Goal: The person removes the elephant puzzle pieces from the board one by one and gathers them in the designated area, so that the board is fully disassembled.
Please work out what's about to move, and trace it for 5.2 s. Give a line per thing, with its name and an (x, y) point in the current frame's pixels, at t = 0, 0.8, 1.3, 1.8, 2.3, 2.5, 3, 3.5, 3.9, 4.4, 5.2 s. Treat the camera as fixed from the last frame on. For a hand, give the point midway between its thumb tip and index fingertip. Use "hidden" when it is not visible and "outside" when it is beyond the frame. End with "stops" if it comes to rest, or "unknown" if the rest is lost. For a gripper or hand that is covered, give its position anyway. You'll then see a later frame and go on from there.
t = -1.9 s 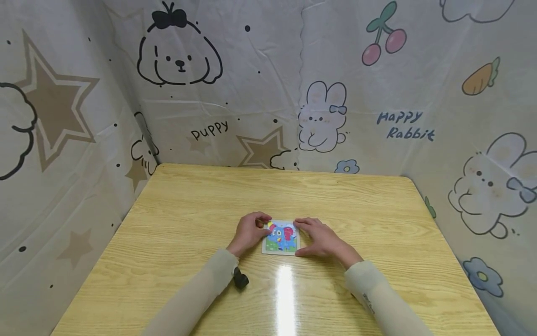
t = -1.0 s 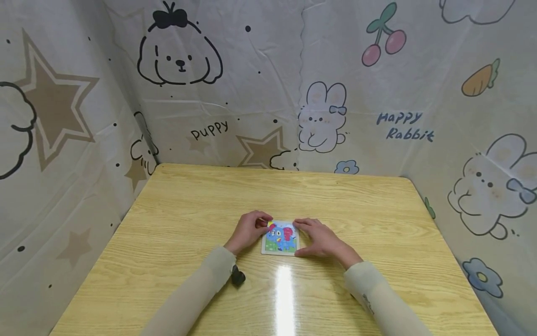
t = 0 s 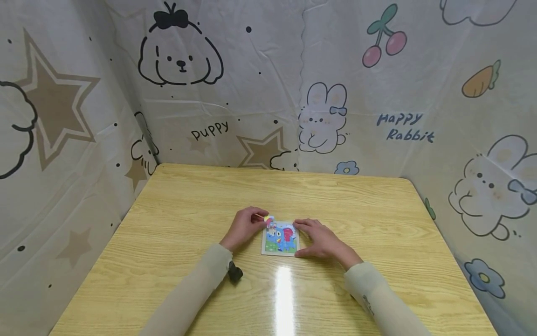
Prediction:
yellow and red puzzle piece: (269, 220) (251, 200) stops
left hand: (267, 218) (250, 197) (247, 198) (249, 199) (248, 198) (248, 198) (262, 208) (269, 227) (270, 232) stops

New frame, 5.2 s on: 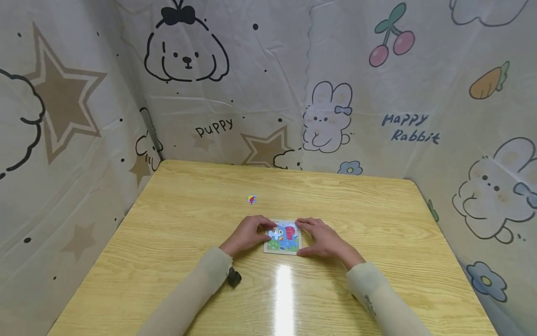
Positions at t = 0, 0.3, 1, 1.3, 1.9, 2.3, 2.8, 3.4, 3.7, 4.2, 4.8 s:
blue puzzle piece: (274, 234) (274, 234) (274, 234) (274, 234) (274, 233) (274, 234) (275, 233) (274, 233) (273, 231) (263, 217) (241, 197)
left hand: (274, 230) (274, 230) (274, 230) (274, 230) (274, 231) (274, 231) (273, 231) (273, 231) (271, 228) (261, 215) (239, 195)

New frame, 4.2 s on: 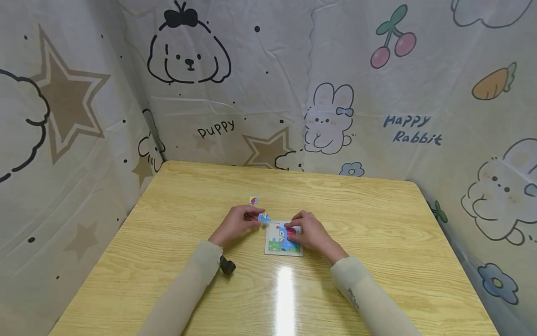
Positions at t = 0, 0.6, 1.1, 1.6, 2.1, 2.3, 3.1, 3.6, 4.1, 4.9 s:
blue puzzle piece: (264, 218) (242, 198) (235, 197) stops
left hand: (263, 216) (240, 196) (235, 194) (237, 195) (237, 196) (237, 196) (239, 196) (261, 217) (271, 242) (271, 242)

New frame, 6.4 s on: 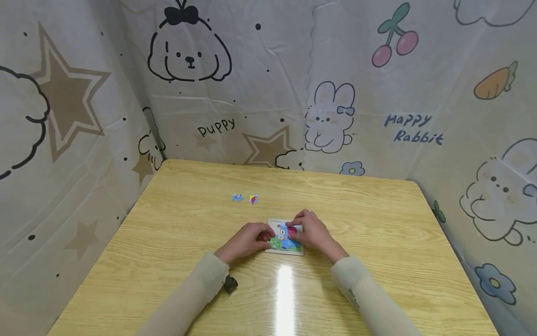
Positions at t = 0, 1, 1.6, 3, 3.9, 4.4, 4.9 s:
green puzzle piece: (275, 243) (270, 239) (252, 222) (217, 197) stops
left hand: (273, 239) (269, 236) (250, 220) (217, 196) (218, 195) (218, 193) (250, 207)

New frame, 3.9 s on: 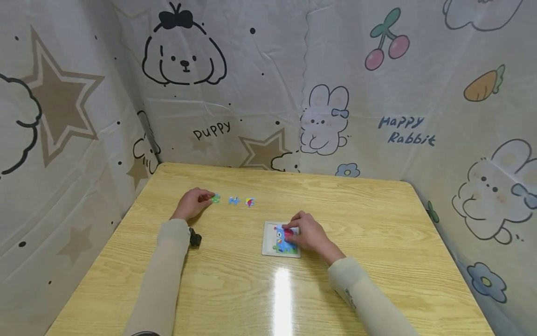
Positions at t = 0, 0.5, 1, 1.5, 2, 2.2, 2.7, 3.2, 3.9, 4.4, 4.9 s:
pale blue and pink puzzle piece: (281, 230) (281, 230) (281, 230) (281, 230) (281, 228) (282, 227) (282, 227) (282, 226) (269, 219) (255, 212) (250, 215)
left hand: (214, 198) (214, 196) (246, 210) (273, 227) (275, 227) (275, 227) (275, 226) (275, 225) (262, 216) (248, 210) (244, 213)

